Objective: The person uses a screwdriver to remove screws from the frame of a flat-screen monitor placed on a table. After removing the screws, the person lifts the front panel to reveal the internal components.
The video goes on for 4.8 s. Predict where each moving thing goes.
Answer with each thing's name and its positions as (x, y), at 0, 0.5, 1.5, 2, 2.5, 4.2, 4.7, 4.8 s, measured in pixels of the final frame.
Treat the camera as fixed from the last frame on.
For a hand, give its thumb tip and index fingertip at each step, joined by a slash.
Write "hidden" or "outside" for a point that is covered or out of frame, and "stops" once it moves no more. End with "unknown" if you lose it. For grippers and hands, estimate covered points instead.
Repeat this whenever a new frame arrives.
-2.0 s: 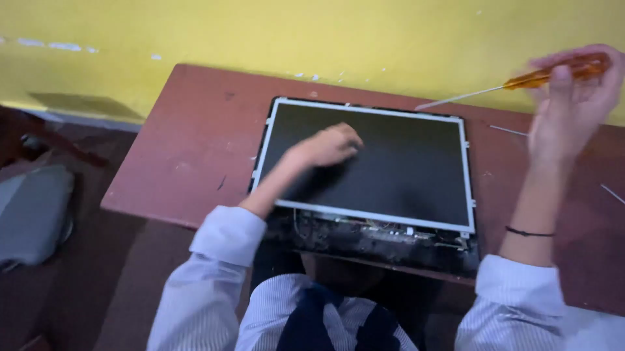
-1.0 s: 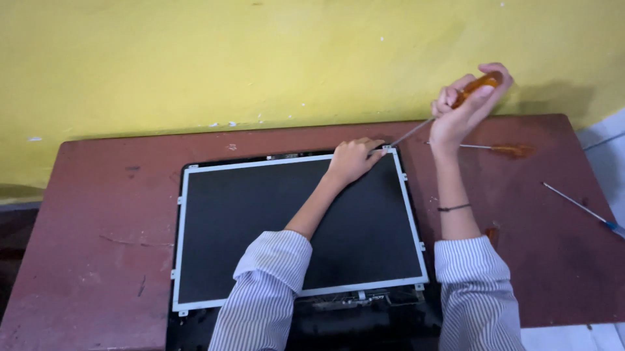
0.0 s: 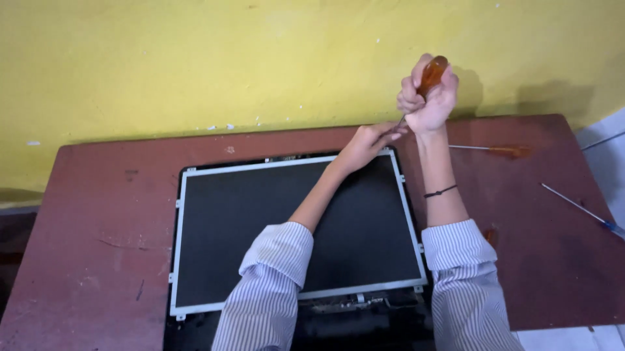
left hand: (399, 137)/(407, 129) (402, 135)/(395, 137) (408, 138)/(385, 131) (408, 140)/(391, 136) (402, 142)/(389, 141) (388, 143)/(387, 142) (388, 139)/(385, 135) (392, 143)/(387, 137)
right hand: (447, 66)/(418, 85) (464, 48)/(441, 52) (431, 55)/(431, 51) (427, 57)/(430, 55) (425, 58)/(442, 45) unknown

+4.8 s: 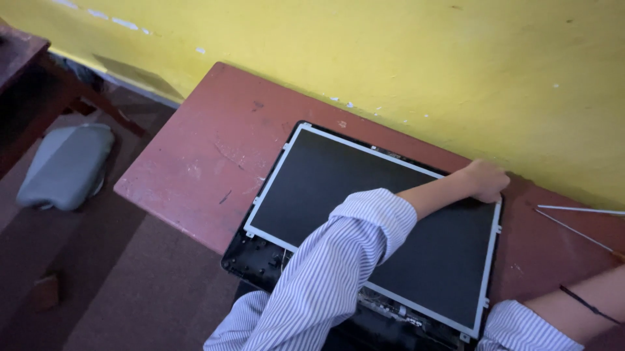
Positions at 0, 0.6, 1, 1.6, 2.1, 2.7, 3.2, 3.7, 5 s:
long orange-handled screwdriver: hidden outside outside outside outside outside outside (459, 179) (387, 198)
left hand: (500, 197)/(497, 188) (487, 187)/(488, 191) (482, 183)/(489, 186) (487, 191)/(483, 188) (491, 188)/(477, 185) (490, 185)/(490, 189) (478, 173)/(471, 172) (265, 119)/(263, 118) (237, 107)/(246, 104)

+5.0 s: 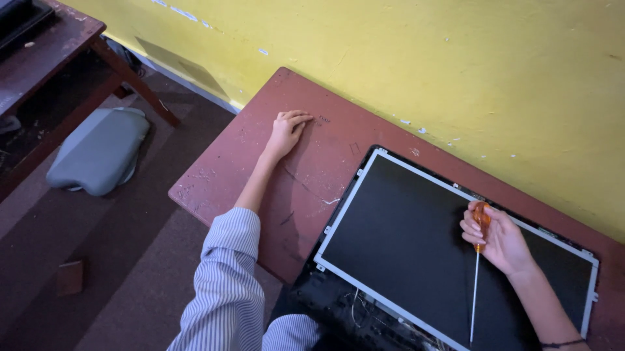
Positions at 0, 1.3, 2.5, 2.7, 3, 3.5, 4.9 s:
long orange-handled screwdriver: (478, 250) (587, 301) outside outside outside outside outside
left hand: (303, 121)/(312, 119) (287, 142)/(295, 132) (584, 248)/(595, 239) (598, 257)/(599, 250) (597, 260)/(598, 255) (601, 258)/(604, 255) outside
right hand: (482, 208)/(472, 212) outside outside outside outside outside outside

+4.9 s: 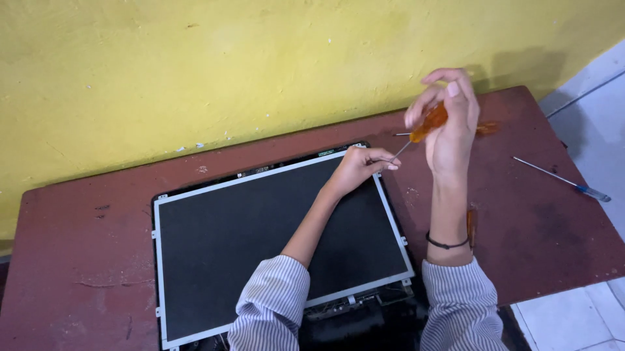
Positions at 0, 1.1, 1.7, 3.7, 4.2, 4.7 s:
left hand: (397, 167)/(399, 161) (390, 166)/(396, 165) (395, 174)/(393, 172) (394, 177)/(393, 170) (390, 172)/(384, 165) (169, 199)/(168, 194)
right hand: (454, 85)/(430, 82) (427, 88)/(437, 79) (416, 93)/(440, 74) (433, 100)/(442, 113) unknown

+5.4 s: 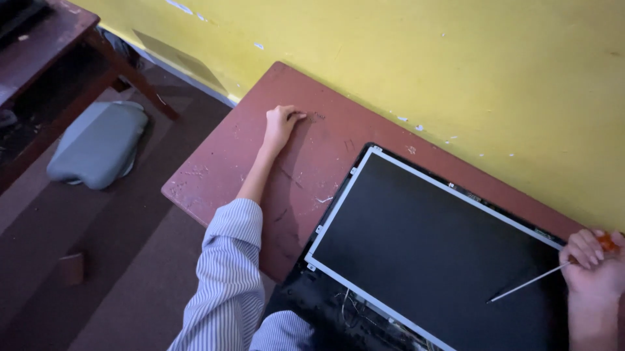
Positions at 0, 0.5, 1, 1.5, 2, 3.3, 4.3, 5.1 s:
long orange-handled screwdriver: (572, 261) (570, 263) (573, 261) (569, 263) (567, 260) outside outside outside
left hand: (303, 113)/(305, 114) (304, 118)/(310, 111) (307, 129)/(309, 113) (307, 129)/(312, 113) (307, 127)/(312, 112) (573, 322)/(565, 310) outside outside
right hand: (614, 231)/(605, 238) (607, 229)/(608, 237) (606, 230)/(608, 235) (603, 222)/(605, 242) (601, 222)/(603, 237) outside outside outside

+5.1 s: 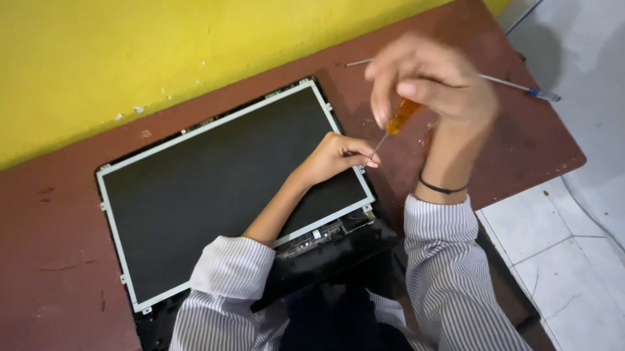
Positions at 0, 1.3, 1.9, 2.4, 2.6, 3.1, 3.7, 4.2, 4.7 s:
long orange-handled screwdriver: (394, 128) (389, 157) (384, 140) (395, 150) (388, 150) (382, 156) (400, 157) (389, 136) (378, 146)
left hand: (374, 165)/(378, 161) (377, 183)/(362, 176) (373, 178)/(360, 169) (376, 182)/(357, 172) (374, 182)/(366, 174) (370, 176)/(375, 178) (368, 180)/(368, 176) (369, 173)/(372, 170) (375, 174)/(358, 167)
right hand: (400, 88)/(373, 76) (384, 136)/(373, 111) (390, 115)/(375, 100) (372, 128)/(362, 111) (398, 107)/(382, 91) (384, 117)/(388, 97) (413, 126)/(419, 94) (415, 128)/(398, 93) (380, 131)/(382, 112)

